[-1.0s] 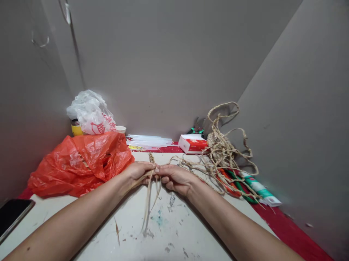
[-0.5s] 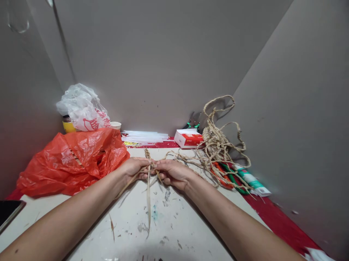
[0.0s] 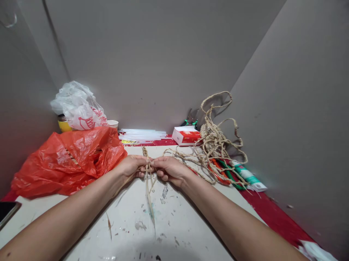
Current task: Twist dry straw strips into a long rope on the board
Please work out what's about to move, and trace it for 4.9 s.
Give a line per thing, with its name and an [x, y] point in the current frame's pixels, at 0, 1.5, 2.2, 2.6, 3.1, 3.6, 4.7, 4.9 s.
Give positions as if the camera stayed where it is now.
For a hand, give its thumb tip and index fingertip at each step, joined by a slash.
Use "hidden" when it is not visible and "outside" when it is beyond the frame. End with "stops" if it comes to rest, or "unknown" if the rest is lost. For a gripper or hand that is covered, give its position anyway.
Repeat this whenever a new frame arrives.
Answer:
left hand: [152, 161]/[155, 162] [153, 163]/[152, 165] [150, 166]/[151, 166] [152, 165]/[150, 166] [149, 165]/[150, 165] [148, 167]/[150, 165] [150, 163]/[150, 162] [151, 165]/[150, 170]

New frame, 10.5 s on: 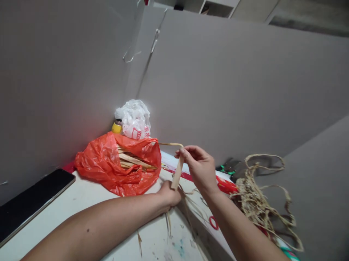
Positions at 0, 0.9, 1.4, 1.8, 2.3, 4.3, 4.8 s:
wide dry straw strip: [179, 167] [208, 189] [182, 218] [185, 226] [178, 237] [236, 234] [222, 234]
narrow dry straw strip: hidden hidden hidden hidden hidden outside [265, 250]
right hand: [180, 150]/[182, 150] [216, 186]/[212, 186] [209, 226]/[197, 221] [188, 195]/[190, 195] [185, 210]/[193, 216] [255, 204]/[248, 196] [208, 203]/[222, 211]

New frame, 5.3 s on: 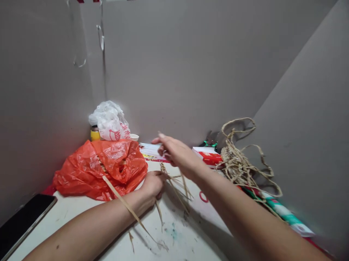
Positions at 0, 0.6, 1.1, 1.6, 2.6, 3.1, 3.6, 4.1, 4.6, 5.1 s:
braided straw rope with loose strands: [165, 174] [169, 175] stops
narrow dry straw strip: [184, 184] [189, 200] [188, 199] [187, 201] [184, 199] [187, 220] [180, 225] [180, 228] [160, 223] [149, 220]
left hand: [167, 172]/[169, 175] [170, 174]/[167, 178] [171, 175]/[169, 178] [173, 175]/[170, 179] [172, 177]/[172, 185] [173, 178]/[169, 184] [174, 176]/[174, 177] [173, 177]/[169, 176] [175, 177]/[171, 178] [174, 178]/[174, 182]
right hand: [158, 138]/[152, 147] [180, 175]/[177, 174] [178, 181]/[181, 185] [177, 182]/[180, 185] [178, 182]/[181, 187] [170, 184]/[172, 191] [185, 167]/[184, 171] [169, 174]/[174, 184] [171, 177]/[174, 183] [172, 177]/[173, 181]

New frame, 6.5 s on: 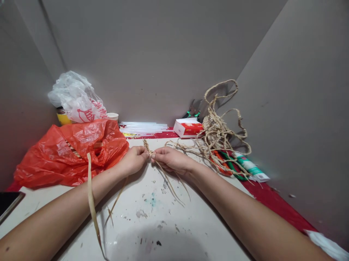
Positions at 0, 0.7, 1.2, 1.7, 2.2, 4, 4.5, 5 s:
right hand: [150, 157]/[154, 162] [155, 160]/[155, 166] [147, 182]/[153, 190] [147, 153]/[152, 162] [150, 156]/[154, 162] [153, 160]/[153, 162] [149, 172]/[147, 168] [247, 134]/[243, 138]

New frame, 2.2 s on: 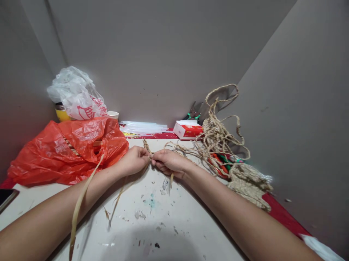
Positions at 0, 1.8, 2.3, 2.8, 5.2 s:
braided straw rope with loose strands: [149, 154] [153, 151] [154, 150] [152, 155] [142, 174]
small woven straw basket: [249, 186] [249, 186] [249, 186] [249, 186] [146, 148]
right hand: [151, 156]/[154, 162] [153, 160]/[153, 163] [150, 172]/[147, 168] [251, 137]/[246, 141] [149, 143]/[146, 126]

